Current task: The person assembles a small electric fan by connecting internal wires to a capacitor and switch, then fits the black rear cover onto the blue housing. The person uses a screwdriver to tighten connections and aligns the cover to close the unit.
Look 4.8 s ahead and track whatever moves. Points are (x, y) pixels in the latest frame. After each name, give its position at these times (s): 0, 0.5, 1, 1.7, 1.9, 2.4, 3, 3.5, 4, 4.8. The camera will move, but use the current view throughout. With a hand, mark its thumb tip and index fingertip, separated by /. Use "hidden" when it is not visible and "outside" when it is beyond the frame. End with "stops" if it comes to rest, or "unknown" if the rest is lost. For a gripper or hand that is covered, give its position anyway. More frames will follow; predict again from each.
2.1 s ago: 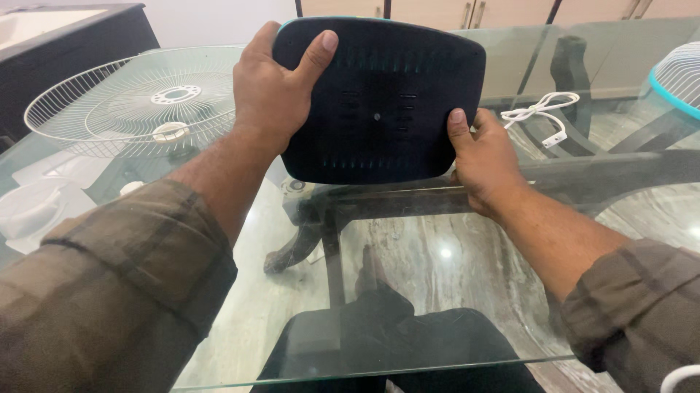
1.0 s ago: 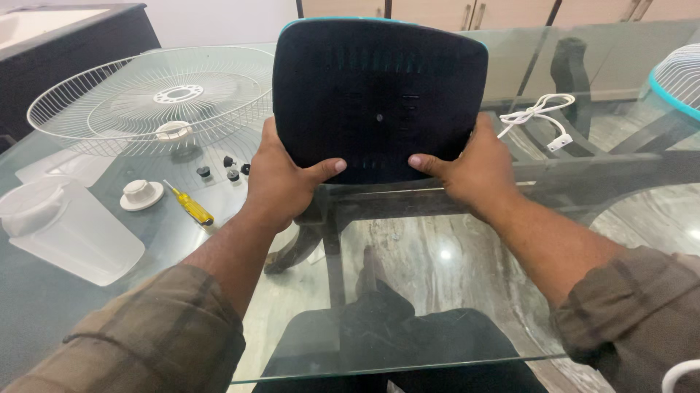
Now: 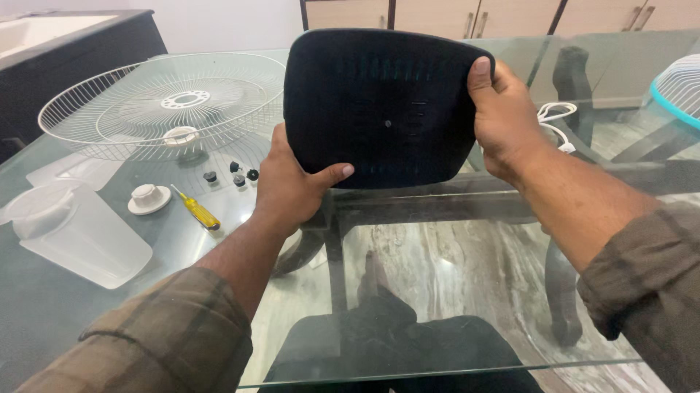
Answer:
white power cord with plug: (552, 116) (552, 116) (552, 116) (536, 118) (536, 120) stops
left hand: (351, 170)/(299, 128) (353, 164)/(298, 119) (353, 166)/(298, 122) (348, 166)/(298, 130) (349, 168)/(299, 129) (349, 166)/(299, 126) (351, 167)/(299, 128) (350, 167)/(298, 129) (310, 116)/(293, 112) (327, 28)/(305, 62)
right hand: (478, 57)/(452, 60) (449, 132)/(444, 122) (441, 154)/(446, 131) (481, 121)/(467, 132) (475, 125)/(469, 136) (475, 112)/(464, 125) (491, 55)/(463, 59) (445, 121)/(457, 99) (440, 139)/(447, 126) (441, 137)/(449, 120)

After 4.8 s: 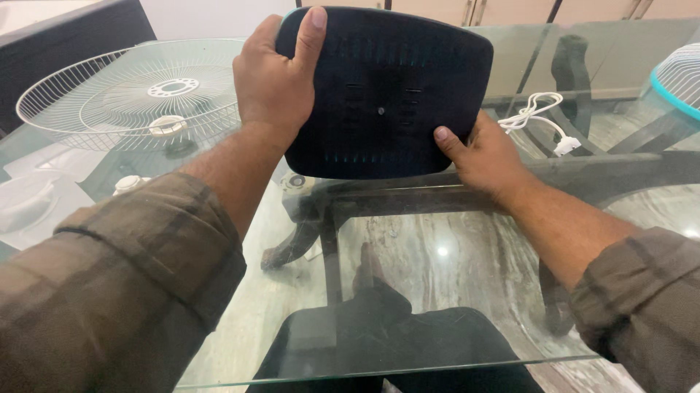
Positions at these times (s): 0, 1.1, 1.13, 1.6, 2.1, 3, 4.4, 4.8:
black vented cover: (383, 96) (384, 100) (383, 101) (382, 100) (382, 103) (383, 102) (349, 91) (354, 93)
white power cord with plug: (527, 114) (527, 114) (527, 114) (527, 114) (527, 114) (527, 114) (549, 115) (548, 116)
left hand: (319, 17)/(298, 52) (347, 179)/(276, 98) (347, 179)/(274, 95) (346, 179)/(275, 94) (349, 78)/(296, 34) (358, 73)/(310, 49) (309, 60)/(278, 34) (318, 64)/(282, 37)
right hand: (437, 130)/(445, 113) (410, 170)/(464, 106) (410, 170)/(464, 108) (410, 171)/(464, 113) (410, 171)/(463, 112) (420, 59)/(463, 43) (457, 102)/(444, 106) (467, 91)/(458, 93)

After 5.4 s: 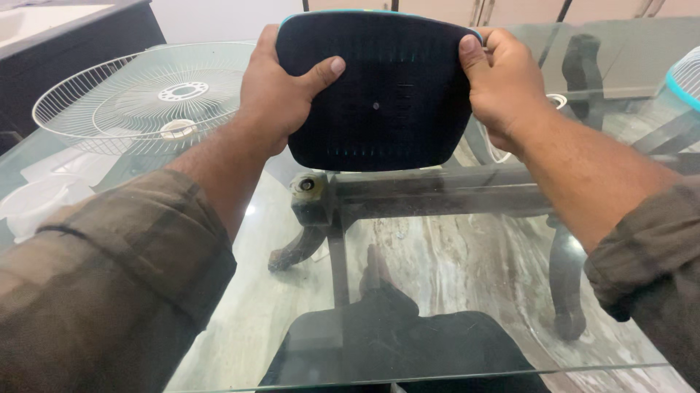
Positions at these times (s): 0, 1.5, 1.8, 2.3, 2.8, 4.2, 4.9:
black vented cover: (376, 93) (396, 84) (397, 83) (397, 82) (394, 81) (389, 86) (387, 88)
left hand: (338, 67)/(299, 40) (353, 158)/(309, 116) (345, 150)/(320, 116) (336, 137)/(323, 123) (333, 155)/(313, 129) (351, 101)/(294, 76) (333, 76)/(299, 29)
right hand: (462, 36)/(455, 38) (386, 167)/(399, 161) (383, 174)/(399, 155) (432, 131)/(478, 125) (449, 139)/(455, 116) (434, 123)/(457, 139) (482, 73)/(505, 87)

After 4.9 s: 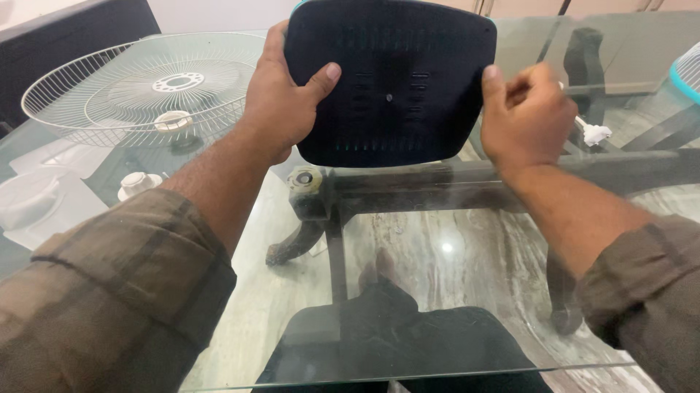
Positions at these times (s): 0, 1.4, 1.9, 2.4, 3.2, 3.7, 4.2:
black vented cover: (389, 84) (394, 83) (396, 90) (388, 116) (389, 90) (348, 113) (360, 129)
left hand: (334, 71)/(301, 23) (342, 155)/(293, 99) (337, 155)/(278, 82) (306, 144)/(287, 135) (310, 147)/(282, 147) (265, 121)/(272, 110) (275, 128)/(284, 115)
right hand: (485, 71)/(508, 85) (428, 139)/(485, 125) (433, 138)/(478, 129) (452, 140)/(456, 111) (461, 127)/(471, 124) (463, 133)/(460, 129) (414, 102)/(483, 66)

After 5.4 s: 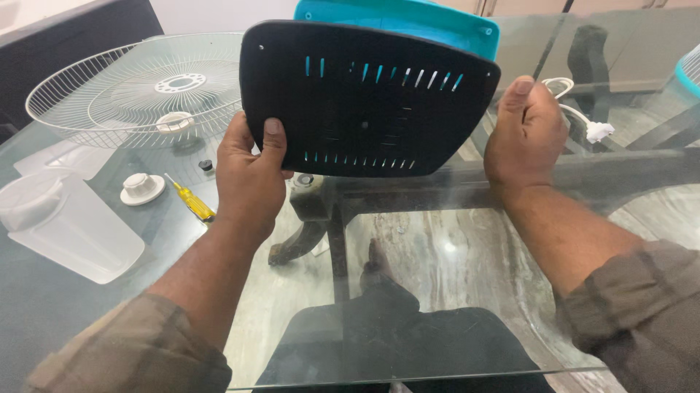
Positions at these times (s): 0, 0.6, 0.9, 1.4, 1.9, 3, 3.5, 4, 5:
black vented cover: (366, 104) (385, 77) (401, 75) (390, 85) (392, 85) (394, 81) (392, 82) (430, 82) (662, 148)
left hand: (278, 121)/(282, 116) (299, 102)/(271, 103) (322, 113)/(286, 90) (312, 124)/(283, 114) (310, 120)/(284, 88) (317, 115)/(299, 95) (319, 118)/(298, 91) (339, 128)/(303, 86) (390, 167)/(377, 169)
right hand: (499, 90)/(502, 118) (438, 132)/(464, 131) (455, 120)/(489, 109) (464, 119)/(481, 118) (462, 115)/(482, 109) (465, 108)/(450, 128) (464, 112)/(461, 125) (486, 110)/(477, 115) outside

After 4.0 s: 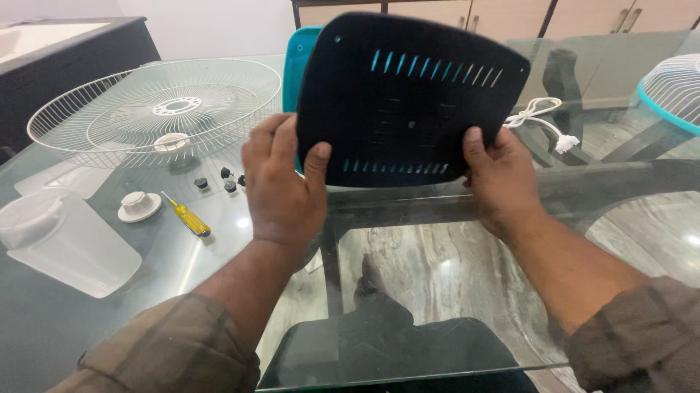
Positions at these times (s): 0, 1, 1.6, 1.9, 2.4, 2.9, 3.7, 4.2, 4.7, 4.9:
black vented cover: (411, 105) (637, 160) (605, 163) stops
yellow screwdriver: (188, 216) (188, 216) (194, 217) (196, 217) (200, 218) (271, 186) (388, 146) stops
left hand: (330, 146)/(296, 107) (379, 182)/(367, 184) (266, 189)/(247, 169) (227, 227)/(219, 216) (211, 228)/(215, 216) (265, 203)/(262, 199) (398, 184)/(379, 175) (396, 181)/(385, 173) stops
right hand: (469, 128)/(461, 132) (696, 204)/outside (550, 136)/(567, 131) (417, 193)/(425, 188) (412, 195)/(417, 197) (392, 190)/(390, 193) (398, 143)/(386, 144) (400, 139)/(385, 139) stops

